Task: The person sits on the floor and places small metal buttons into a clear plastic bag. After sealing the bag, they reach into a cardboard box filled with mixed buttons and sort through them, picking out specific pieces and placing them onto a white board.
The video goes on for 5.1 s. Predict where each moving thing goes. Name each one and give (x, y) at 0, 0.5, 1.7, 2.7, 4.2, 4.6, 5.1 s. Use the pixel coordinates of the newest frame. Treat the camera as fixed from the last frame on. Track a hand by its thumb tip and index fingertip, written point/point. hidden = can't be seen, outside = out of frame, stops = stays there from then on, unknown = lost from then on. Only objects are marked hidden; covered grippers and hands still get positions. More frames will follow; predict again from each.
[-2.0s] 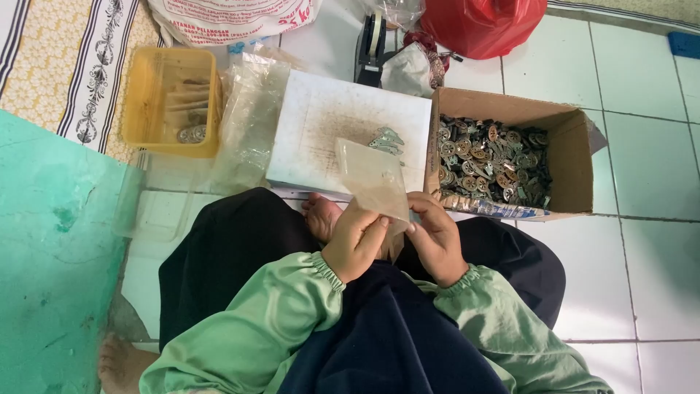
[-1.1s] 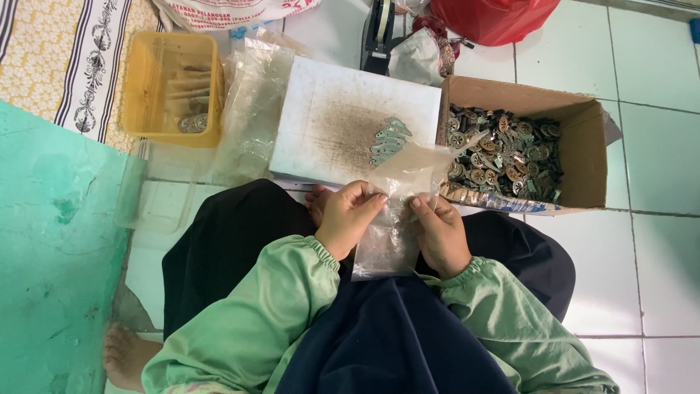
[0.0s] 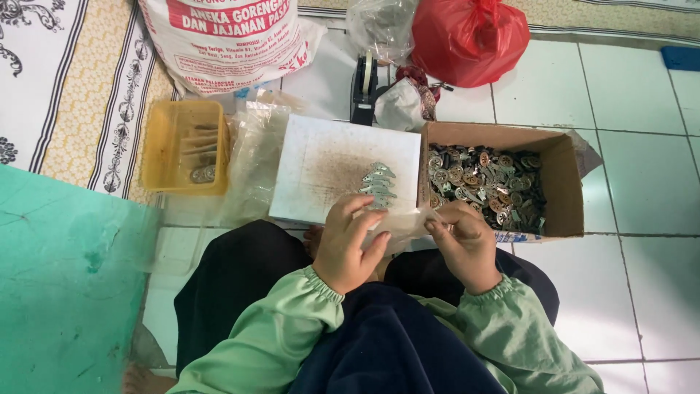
clear plastic bag: (400, 227) (402, 243) (385, 269) (358, 249) (364, 253) (366, 250) (373, 252)
flat silver metal piece: (375, 205) (375, 205) (375, 205) (368, 205) (375, 204) (387, 228) (379, 243)
left hand: (386, 231)/(384, 212) (391, 229)/(401, 217) (373, 273)/(375, 273) (339, 239)/(353, 231) (343, 250)/(362, 237) (344, 250)/(362, 235) (357, 248)/(374, 235)
right hand: (426, 221)/(430, 225) (421, 232)/(419, 230) (395, 275)/(401, 273) (373, 210)/(373, 202) (377, 225)/(384, 209) (391, 231)/(386, 232) (391, 248)/(392, 248)

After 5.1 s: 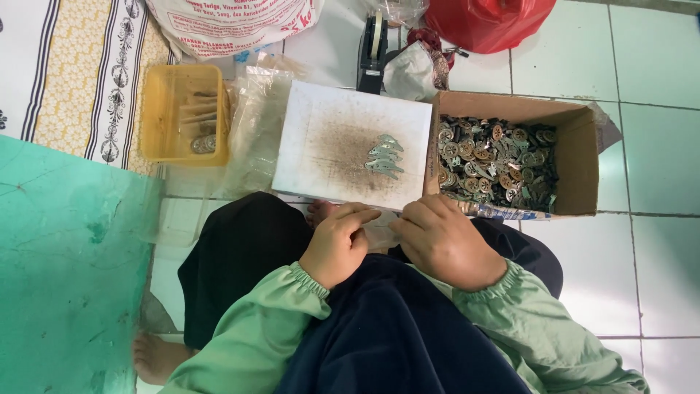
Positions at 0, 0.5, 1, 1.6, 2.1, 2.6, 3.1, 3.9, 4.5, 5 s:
clear plastic bag: (380, 232) (369, 232) (365, 223) (378, 224) (375, 219) (375, 195) (370, 154) (374, 182) (360, 185) (365, 188)
flat silver metal piece: (383, 172) (383, 169) (385, 201) (395, 215) hidden hidden hidden hidden hidden hidden
flat silver metal piece: (384, 166) (384, 166) (384, 166) (384, 166) (387, 169) (394, 181) (415, 175) hidden hidden hidden
left hand: (362, 228)/(380, 214) (344, 229)/(366, 209) (340, 228)/(360, 206) (357, 227)/(376, 205) (345, 218)/(369, 197) (340, 200)/(362, 171) (339, 149)/(353, 118) (338, 179)/(363, 153) (328, 188)/(346, 161) (332, 192)/(350, 166)
right hand: (398, 230)/(400, 229) (394, 187)/(394, 175) (386, 205)/(389, 201) (415, 217)/(403, 215) (402, 177)/(400, 168) (383, 211)/(394, 184) (427, 182)/(428, 177) (411, 157)/(407, 153) (385, 168)/(390, 164) (395, 165)/(393, 164)

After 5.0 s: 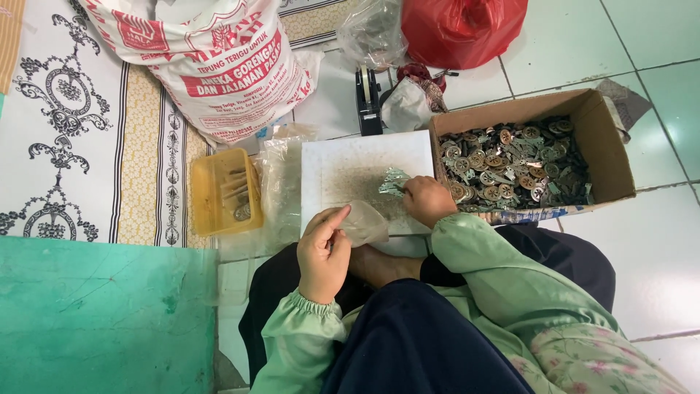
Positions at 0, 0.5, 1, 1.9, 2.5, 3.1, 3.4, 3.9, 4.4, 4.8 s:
clear plastic bag: (365, 222) (367, 228) (361, 216) (354, 209) (364, 213) (355, 211) (355, 209) (354, 216) (353, 205) (353, 208)
flat silver metal piece: (397, 190) (363, 216) hidden hidden hidden hidden hidden hidden hidden hidden
flat silver metal piece: hidden hidden (392, 189) (388, 195) (388, 198) (389, 197) (388, 167) hidden hidden hidden
left hand: (338, 232)/(347, 207) (352, 227)/(363, 205) (335, 223)/(344, 202) (332, 223)/(339, 197) (344, 225)/(354, 202) (338, 224)/(349, 203) (339, 222)/(344, 198) (336, 220)/(340, 196) stops
right hand: (406, 192)/(405, 191) (377, 218)/(375, 218) (406, 190)/(404, 187) (395, 197)/(400, 193) (397, 197)/(400, 196) (396, 198)/(398, 194) (406, 164)/(398, 159) (369, 184)/(344, 196) (398, 206)/(400, 193) (406, 195)/(405, 195)

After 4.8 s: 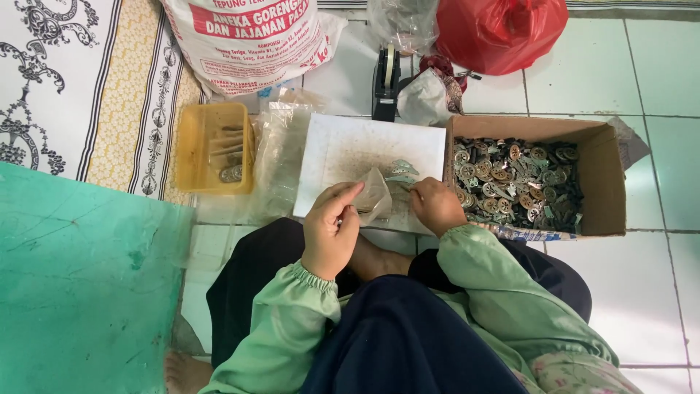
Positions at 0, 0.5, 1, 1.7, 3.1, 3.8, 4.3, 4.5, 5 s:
clear plastic bag: (373, 197) (373, 203) (376, 195) (371, 195) (366, 205) (371, 200) (387, 205) (381, 203) (393, 176)
flat silver metal piece: (402, 186) (373, 200) hidden hidden hidden hidden hidden hidden hidden
flat silver metal piece: (401, 171) (401, 171) (401, 171) (401, 171) (411, 171) (411, 192) (395, 198) hidden hidden
left hand: (348, 206)/(360, 181) (353, 206)/(365, 184) (352, 202)/(363, 179) (349, 207)/(359, 182) (344, 214)/(352, 188) (351, 212)/(359, 185) (363, 210)/(373, 186) (361, 211)/(370, 188) (372, 187)/(382, 163)
right hand: (413, 191)/(412, 190) (391, 186)/(385, 195) (422, 172)/(417, 164) (422, 188)/(421, 186) (419, 181)/(422, 165) (422, 196)/(423, 195) (417, 193)/(409, 194) (396, 184)/(382, 185) (420, 180)/(425, 178)

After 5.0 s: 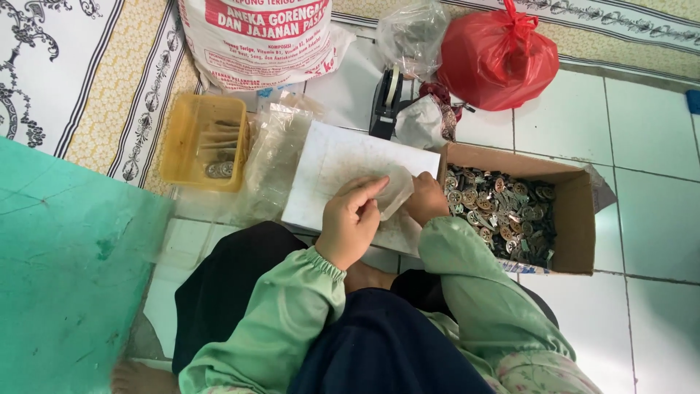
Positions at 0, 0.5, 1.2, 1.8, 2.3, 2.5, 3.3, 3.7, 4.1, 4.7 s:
clear plastic bag: (394, 192) (394, 196) (380, 215) (407, 216) (421, 262) (432, 269) (408, 202) (404, 209) (404, 214) (399, 216)
flat silver metal piece: (404, 186) (409, 187) (376, 199) hidden hidden hidden hidden hidden hidden hidden
left hand: (371, 200)/(386, 177) (370, 204)/(384, 179) (364, 206)/(376, 182) (381, 198)/(401, 179) (400, 246)/(389, 239) (408, 256)/(404, 249) (375, 231)/(398, 206) (379, 253)/(373, 250) (413, 213)/(420, 195) (405, 219)/(409, 188)
right hand: (410, 199)/(415, 197) (397, 194)/(406, 190) (387, 196)/(385, 193) (420, 204)/(429, 202) (446, 249)/(455, 253) (460, 259)/(469, 263) (416, 235)/(411, 230) (410, 257)/(408, 246) (413, 211)/(417, 189) (405, 213)/(409, 184)

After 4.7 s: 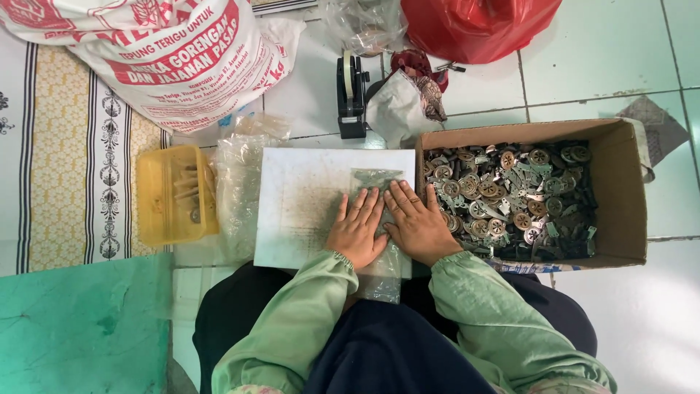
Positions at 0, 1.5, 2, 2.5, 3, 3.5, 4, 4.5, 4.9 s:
left hand: (386, 234)/(384, 198) (343, 281)/(358, 259) (348, 276)/(358, 259) (357, 267)/(353, 266) (357, 253)/(348, 231) (371, 266)/(371, 254) (368, 263)/(365, 258) (365, 280)/(362, 277) (362, 257)/(361, 254)
right hand: (386, 227)/(385, 193) (408, 281)/(386, 261) (398, 279)/(393, 270) (397, 259)/(399, 254) (396, 253)/(408, 235) (395, 255)/(396, 245) (379, 264)/(380, 257) (389, 280)/(389, 277) (391, 259)/(389, 251)

